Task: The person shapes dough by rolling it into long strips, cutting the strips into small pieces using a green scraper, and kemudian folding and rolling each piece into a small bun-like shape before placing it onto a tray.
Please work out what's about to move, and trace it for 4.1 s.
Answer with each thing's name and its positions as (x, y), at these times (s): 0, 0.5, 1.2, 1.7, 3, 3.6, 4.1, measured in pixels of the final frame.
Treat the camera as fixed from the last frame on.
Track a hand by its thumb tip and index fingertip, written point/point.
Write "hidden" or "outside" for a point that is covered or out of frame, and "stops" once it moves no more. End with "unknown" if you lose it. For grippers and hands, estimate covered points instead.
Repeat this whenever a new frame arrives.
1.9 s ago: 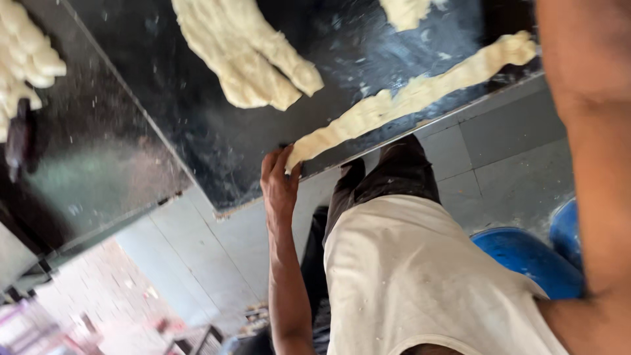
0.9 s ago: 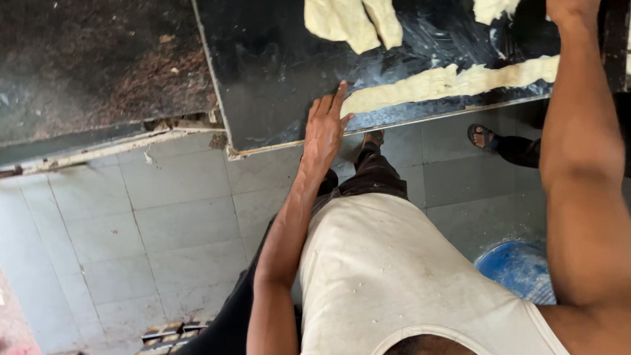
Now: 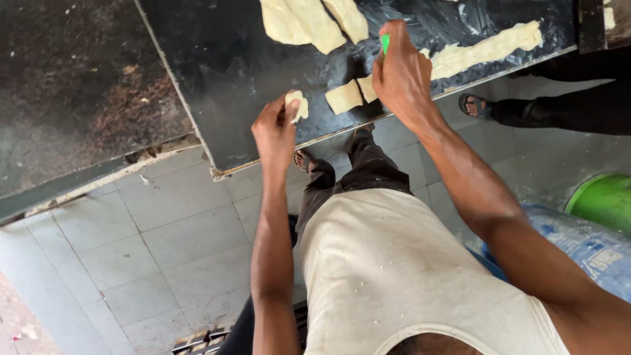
green dough scraper: (385, 42) (482, 15) outside outside stops
small dough piece: (296, 105) (322, 113) (333, 113) (416, 73) outside (414, 21) (420, 33)
left hand: (300, 103)/(291, 91) (326, 112)/(315, 98) (336, 114)/(324, 100) (414, 77)/(406, 68) outside (410, 38)/(421, 17) (418, 47)/(423, 17)
right hand: (375, 61)/(382, 36) (451, 40)/(469, 16) (543, 23)/(568, 3) (526, 5)/outside (369, 28)/(365, 19) (413, 24)/(425, 5) (430, 36)/(429, 16)

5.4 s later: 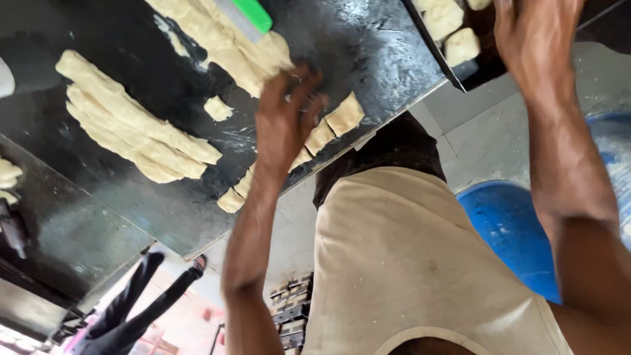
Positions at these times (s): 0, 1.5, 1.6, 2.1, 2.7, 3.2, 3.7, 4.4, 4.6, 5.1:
small dough piece: hidden (216, 225) (225, 225) (312, 136) outside hidden hidden hidden hidden hidden
small dough piece: hidden hidden hidden hidden hidden (247, 175) (204, 191) (261, 178) (273, 175) (251, 171)
left hand: (326, 99)/(321, 74) (260, 177)/(260, 150) (261, 181)/(263, 150) (330, 121)/(331, 98) (238, 108)/(232, 87) (276, 174)/(241, 162) (216, 198)/(196, 186) (265, 177)/(265, 162) (277, 186)/(265, 156) (263, 191)/(255, 172)

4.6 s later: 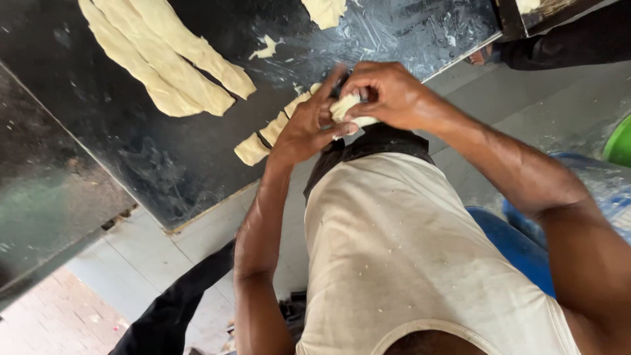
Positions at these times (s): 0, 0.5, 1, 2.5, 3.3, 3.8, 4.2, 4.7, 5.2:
small dough piece: (348, 108) (340, 87) (348, 71) hidden hidden hidden hidden hidden hidden
small dough piece: (323, 119) (323, 119) (323, 119) (323, 119) (318, 94) (334, 100) (351, 103) hidden hidden
small dough piece: (274, 129) (274, 129) (274, 129) (274, 129) (274, 129) (274, 129) (274, 129) (274, 129) (279, 113)
left hand: (347, 124)/(338, 91) (340, 119)/(341, 92) (348, 85)/(352, 59) (296, 140)/(282, 121) (285, 111)/(291, 91) (314, 113)/(305, 80) (350, 72)/(367, 48) (267, 43)/(264, 35) (278, 126)/(281, 114)
right hand: (347, 115)/(342, 90) (355, 95)/(350, 68) (380, 103)/(371, 84) (398, 18)/outside (302, 129)/(291, 110) (318, 96)/(311, 83) (356, 79)/(355, 51) outside outside

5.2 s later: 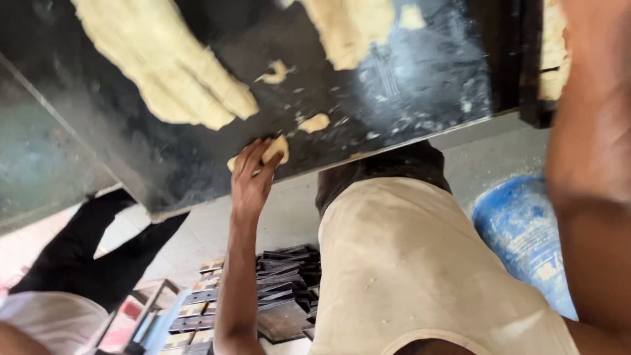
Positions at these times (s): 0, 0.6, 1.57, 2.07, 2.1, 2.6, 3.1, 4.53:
small dough piece: (276, 150) (277, 133) (288, 151) (307, 131) (308, 127) (482, 25) hidden hidden
small dough piece: (234, 164) (234, 164) (234, 164) (234, 164) (234, 164) (226, 169) (218, 173) (263, 157)
left hand: (273, 162)/(278, 152) (277, 139)/(276, 126) (284, 161)/(279, 135) (310, 133)/(316, 110) (312, 129)/(320, 107) (287, 81)/(301, 57) (229, 175)/(224, 168) (266, 170)/(262, 148)
right hand: (462, 50)/(458, 32) (335, 145)/(321, 135) (287, 164)/(280, 155) (307, 147)/(302, 120) (312, 148)/(308, 120) (454, 57)/(452, 51) (438, 37)/(438, 40) (277, 158)/(262, 141)

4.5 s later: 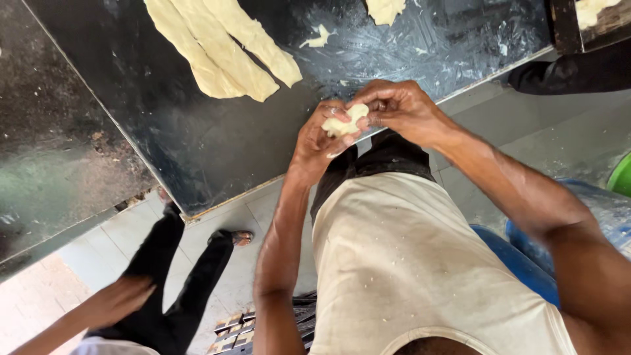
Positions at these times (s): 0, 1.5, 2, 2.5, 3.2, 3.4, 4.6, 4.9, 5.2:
long dough strip: (256, 37) (256, 37) (256, 37) outside (319, 115) (335, 115) (427, 55) (460, 57) (461, 66)
left hand: (353, 131)/(349, 108) (291, 82)/(275, 58) (267, 134)/(258, 119) (270, 123)/(229, 107) (294, 159)/(238, 117) (365, 143)/(330, 86) (338, 123)/(326, 103) (335, 142)/(316, 102) (327, 153)/(311, 118)
right hand: (363, 118)/(349, 100) outside outside outside (423, 89)/(396, 80) (392, 114)/(381, 74) (342, 160)/(339, 92) (345, 176)/(339, 113) (385, 75)/(367, 51)

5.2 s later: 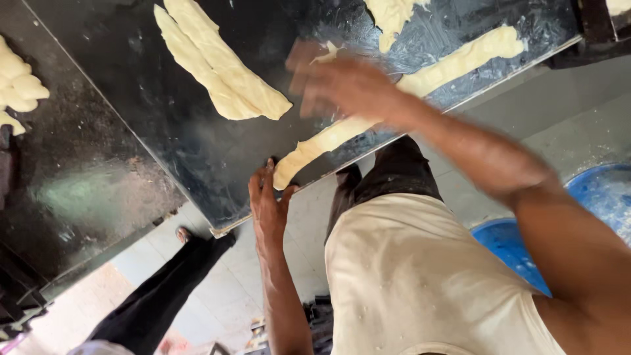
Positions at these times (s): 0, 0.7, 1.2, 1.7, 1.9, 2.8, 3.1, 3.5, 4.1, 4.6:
green dough scraper: hidden hidden (288, 117) (379, 49) (388, 42) outside outside outside outside hidden
long dough strip: (404, 91) (379, 100) (458, 54) (458, 54) (458, 54) hidden hidden hidden hidden hidden
small dough piece: hidden hidden (261, 167) (274, 168) (280, 168) (334, 128) (313, 137) (328, 121) (350, 99) (347, 126)
left hand: (293, 183)/(270, 155) (304, 180)/(252, 158) (263, 172)/(251, 161) (282, 178)/(259, 151) (290, 175)/(272, 151) (338, 139)/(326, 117) (315, 140)/(308, 123) (335, 2)/outside (347, 99)/(347, 79) (345, 125)/(356, 100)

